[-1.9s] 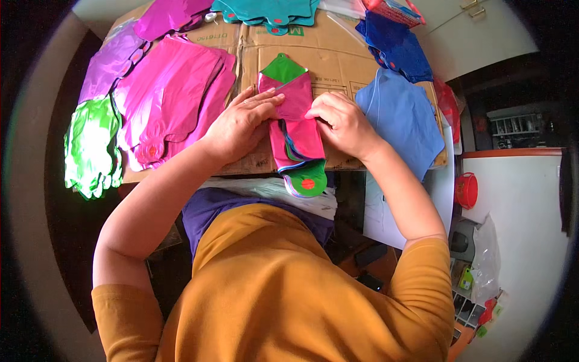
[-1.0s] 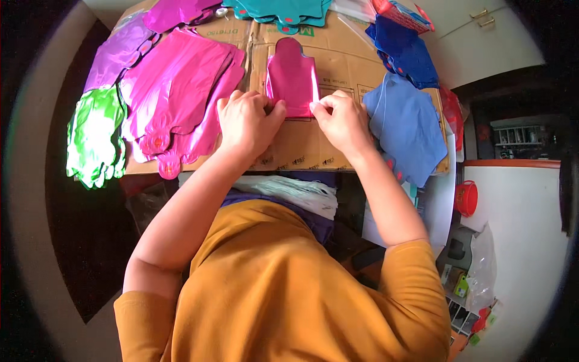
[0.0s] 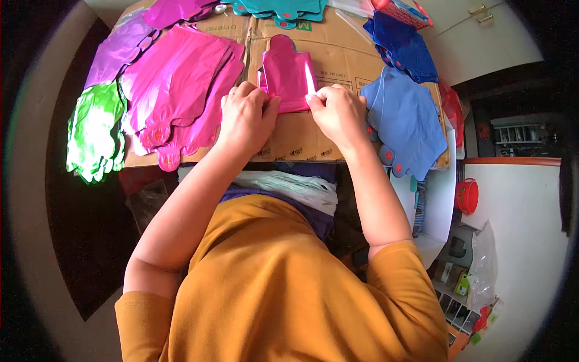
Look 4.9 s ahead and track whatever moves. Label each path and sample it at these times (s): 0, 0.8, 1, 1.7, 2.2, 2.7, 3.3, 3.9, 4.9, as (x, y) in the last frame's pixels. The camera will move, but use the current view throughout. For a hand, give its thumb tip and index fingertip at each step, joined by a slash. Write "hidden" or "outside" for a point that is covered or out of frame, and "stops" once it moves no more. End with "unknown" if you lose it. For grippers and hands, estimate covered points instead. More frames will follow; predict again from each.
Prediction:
bundle of folded foil balloons with pink exterior: (287, 78) (287, 81) (291, 130) (290, 152) (291, 137) (293, 134) (293, 187) (260, 173) (288, 180)
left hand: (277, 101)/(265, 104) (280, 120)/(247, 60) (273, 129)/(277, 84) (270, 156)/(284, 135) (278, 142)/(288, 129) (278, 139)/(288, 134) (273, 141)/(284, 148) (247, 127)/(253, 130) (264, 139)/(274, 139)
right hand: (308, 97)/(318, 104) (311, 106)/(317, 107) (320, 134)/(311, 126) (323, 146)/(313, 150) (304, 140)/(301, 156) (312, 152)/(297, 149) (331, 143)/(321, 138) (292, 156)/(294, 120) (306, 162)/(295, 148)

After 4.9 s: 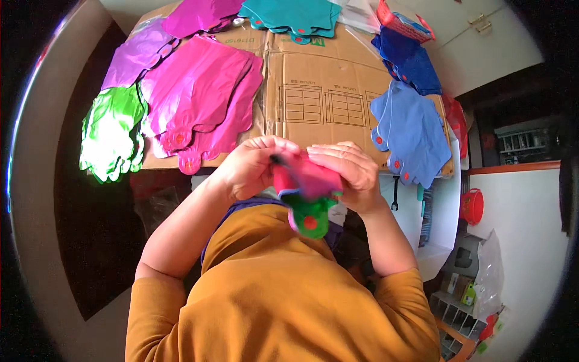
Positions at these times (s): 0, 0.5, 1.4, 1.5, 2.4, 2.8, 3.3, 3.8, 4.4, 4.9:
bundle of folded foil balloons with pink exterior: (306, 186) (305, 165) (301, 164) (303, 163) (303, 131) (304, 124) (300, 125) (299, 123) (291, 126) (290, 129)
left hand: (282, 148)/(292, 148) (297, 166)/(301, 162) (288, 159)/(296, 156) (290, 159)/(297, 157) (291, 120)/(287, 128) (296, 116)/(295, 118) (284, 115)/(281, 108) (278, 185)/(291, 140) (281, 155)/(288, 140) (279, 151)/(288, 135)
right hand: (323, 169)/(314, 155) (316, 184)/(303, 173) (325, 174)/(310, 174) (324, 165)/(311, 163) (326, 153)/(340, 127) (314, 168)/(313, 147) (311, 170)/(303, 155) (308, 168)/(305, 156) (312, 156)/(302, 137) (308, 153)/(303, 121)

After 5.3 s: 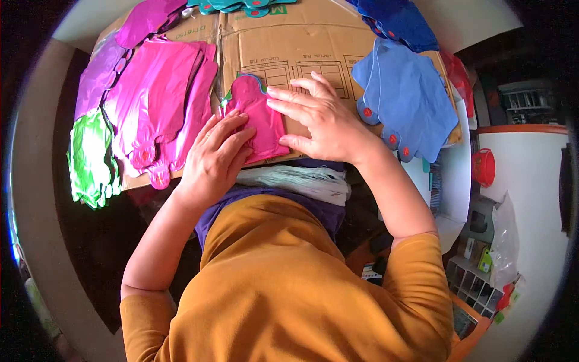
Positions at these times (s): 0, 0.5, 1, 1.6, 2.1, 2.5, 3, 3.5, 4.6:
bundle of folded foil balloons with pink exterior: (255, 120) (258, 148) (263, 163) (263, 159) (262, 146) (259, 124) (262, 134) (267, 139) (262, 125)
left hand: (244, 150)/(253, 128) (239, 175)/(251, 155) (238, 177)/(246, 159) (238, 174)/(244, 157) (236, 164)/(236, 145) (238, 144)/(217, 116) (237, 151)/(223, 113) (239, 152)/(232, 129) (288, 166)/(275, 113)
right hand: (284, 140)/(269, 102) (288, 161)/(274, 146) (297, 172)/(281, 158) (291, 161)/(281, 147) (293, 146)/(280, 130) (285, 139)/(294, 121) (284, 148)/(290, 133) (284, 151)/(296, 147) (288, 146)/(298, 135)

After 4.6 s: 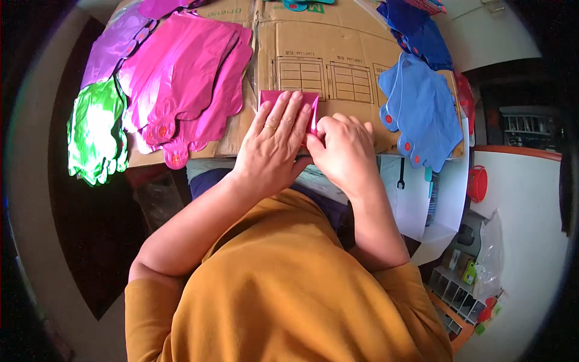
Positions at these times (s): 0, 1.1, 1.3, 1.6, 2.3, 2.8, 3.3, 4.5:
bundle of folded foil balloons with pink exterior: (289, 116) (290, 117) (288, 118) (289, 118) (285, 117) (280, 121) (280, 151) (293, 64)
left hand: (310, 159)/(306, 106) (298, 170)/(301, 124) (300, 169)/(292, 121) (300, 167)/(287, 116) (281, 142)/(281, 121) (267, 134)/(270, 99) (273, 162)/(283, 159) (278, 80)/(284, 76)
right hand: (312, 140)/(323, 130) (305, 135)/(310, 88) (303, 139)/(310, 95) (306, 139)/(329, 85) (296, 135)/(292, 93) (294, 135)/(296, 93) (294, 167)/(302, 122) (318, 89)/(307, 89)

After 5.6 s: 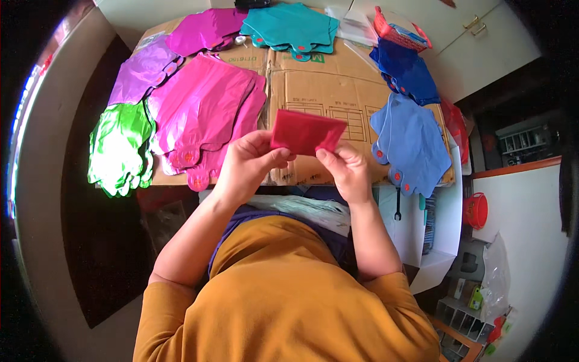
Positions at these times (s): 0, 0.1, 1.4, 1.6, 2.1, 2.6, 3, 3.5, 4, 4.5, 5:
bundle of folded foil balloons with pink exterior: (306, 133) (305, 143) (287, 183) (287, 182) (287, 180) (289, 179) (293, 183) (301, 182) (300, 185) stops
left hand: (285, 149)/(287, 138) (282, 159)/(286, 149) (262, 199)/(272, 184) (263, 199)/(272, 184) (262, 194)/(272, 180) (262, 185)/(266, 177) (264, 185)/(265, 177) (272, 185)/(275, 177) (271, 197)/(279, 184) (273, 203)/(282, 190) (273, 200)/(276, 184)
right hand: (318, 153)/(314, 148) (315, 164)/(313, 152) (312, 188)/(306, 179) (312, 190)/(306, 178) (311, 188)/(305, 177) (312, 187)/(305, 177) (312, 187)/(308, 176) (317, 184)/(315, 173) (319, 188)/(314, 177) (320, 190)/(310, 179) (319, 190)/(310, 180)

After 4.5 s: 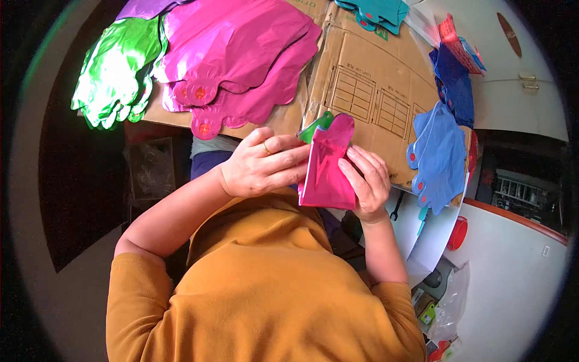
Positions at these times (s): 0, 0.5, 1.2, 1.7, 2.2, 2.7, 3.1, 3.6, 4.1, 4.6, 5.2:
left hand: (290, 175)/(306, 164) (289, 170)/(299, 154) (305, 194)/(297, 160) (300, 165)/(309, 158) (294, 179)/(300, 183) (309, 202)/(331, 204) (316, 214)/(333, 209) (308, 219)/(326, 216) (307, 224)/(317, 215) (281, 227)/(314, 214) (304, 222)/(311, 216)
right hand: (345, 175)/(340, 160) (344, 175)/(339, 160) (342, 176)/(338, 158) (368, 159)/(357, 145) (374, 129)/(359, 133) (375, 104)/(363, 110) (352, 102)/(360, 97) (330, 115)/(343, 111) (335, 111)/(345, 109) (327, 98)/(339, 103) (328, 98)/(339, 104)

